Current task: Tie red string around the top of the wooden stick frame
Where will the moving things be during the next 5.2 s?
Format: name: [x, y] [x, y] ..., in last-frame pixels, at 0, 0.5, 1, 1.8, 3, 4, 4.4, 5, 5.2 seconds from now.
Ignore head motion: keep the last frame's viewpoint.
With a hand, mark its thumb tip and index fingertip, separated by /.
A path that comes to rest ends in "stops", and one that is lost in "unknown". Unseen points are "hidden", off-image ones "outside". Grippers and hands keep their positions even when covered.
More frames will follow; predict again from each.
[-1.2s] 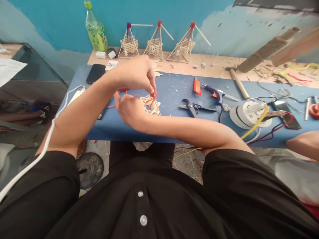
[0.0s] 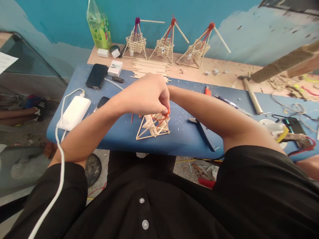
wooden stick pyramid frame: [154, 125] [155, 125] [161, 130] [143, 146] [156, 130] stops
red string: [166, 114] [167, 113] [175, 100] [168, 119] [165, 108] [164, 108] [166, 110] stops
left hand: [162, 110]/[168, 114] [163, 110]/[168, 113] [169, 113]/[168, 111] [165, 115]/[164, 114] [160, 107]/[167, 111] [160, 107]/[168, 111] [162, 107]/[168, 109] stops

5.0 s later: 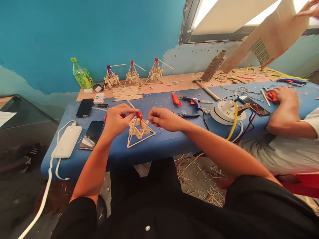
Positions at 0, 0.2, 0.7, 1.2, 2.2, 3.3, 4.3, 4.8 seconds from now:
wooden stick pyramid frame: [139, 130] [139, 129] [136, 123] [141, 126] stops
right hand: [150, 119]/[150, 121] [149, 123]/[144, 125] [132, 131]/[131, 137] [123, 131]/[122, 131] [151, 111]/[146, 120] [150, 109]/[147, 120] [142, 106]/[142, 106] [141, 115]/[134, 114]

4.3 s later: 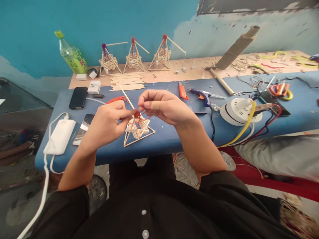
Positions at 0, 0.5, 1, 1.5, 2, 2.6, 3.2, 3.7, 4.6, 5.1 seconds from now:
wooden stick pyramid frame: [138, 128] [139, 129] [137, 130] [136, 130] [138, 134] [140, 133] [140, 121] [141, 123] [138, 136] [138, 134]
red string: [137, 114] [137, 114] [138, 113] [135, 113] [137, 116] [139, 116] [139, 118] stops
left hand: [132, 114]/[138, 117] [134, 114]/[140, 114] [135, 115]/[142, 114] [130, 113]/[135, 112] [135, 119]/[140, 117] [135, 118]/[140, 118] [133, 118]/[143, 117] [134, 120]/[143, 118] [139, 119]/[140, 126] [137, 120]/[139, 123]
right hand: [140, 108]/[140, 106] [138, 116]/[130, 114] [138, 117]/[134, 114] [138, 115]/[134, 115] [141, 118]/[137, 120] [143, 106]/[144, 110] [137, 114]/[135, 112] [149, 114]/[149, 115] [131, 150]/[131, 154] [129, 148]/[129, 147]

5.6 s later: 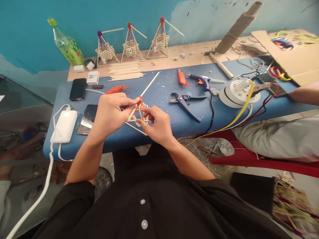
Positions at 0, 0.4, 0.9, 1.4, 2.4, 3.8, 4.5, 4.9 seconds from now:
right hand: [135, 120]/[139, 113] [145, 115]/[142, 114] [139, 120]/[138, 122] [137, 116]/[143, 115] [142, 89]/[143, 95] [125, 55]/[127, 59] [141, 115]/[135, 114] [143, 112]/[133, 111]

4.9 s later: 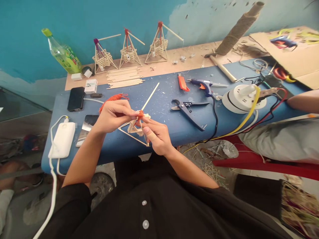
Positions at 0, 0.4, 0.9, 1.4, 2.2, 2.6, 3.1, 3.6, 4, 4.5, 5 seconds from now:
left hand: [138, 118]/[139, 115] [138, 118]/[137, 115] [136, 118]/[137, 115] [137, 118]/[139, 117] [135, 119]/[139, 120] [134, 119]/[140, 119] [136, 117]/[141, 116] [140, 118]/[143, 117] [139, 120]/[143, 119] [136, 119]/[137, 113] [130, 119]/[128, 121]
right hand: [143, 128]/[133, 125] [145, 124]/[131, 122] [147, 125]/[138, 129] [145, 126]/[152, 124] [128, 106]/[127, 114] [131, 113]/[131, 111] [127, 88]/[125, 88] [142, 126]/[138, 128] [139, 126]/[139, 125] [145, 120]/[151, 118] [143, 115]/[147, 112]

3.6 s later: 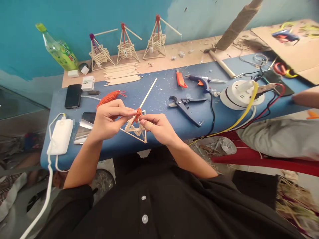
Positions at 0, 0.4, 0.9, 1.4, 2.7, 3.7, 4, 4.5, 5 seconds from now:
left hand: [135, 115]/[138, 113] [134, 117]/[138, 115] [131, 115]/[132, 109] [126, 115]/[124, 118] [135, 111]/[130, 101] [137, 114]/[125, 96] [135, 115]/[121, 94] [137, 115]/[121, 97] [134, 116]/[124, 101]
right hand: [138, 122]/[134, 124] [134, 122]/[136, 121] [140, 117]/[147, 114] [138, 111]/[142, 108] [132, 111]/[147, 109] [137, 112]/[132, 110] [139, 111]/[132, 111] [135, 113]/[136, 116] [131, 113]/[132, 115]

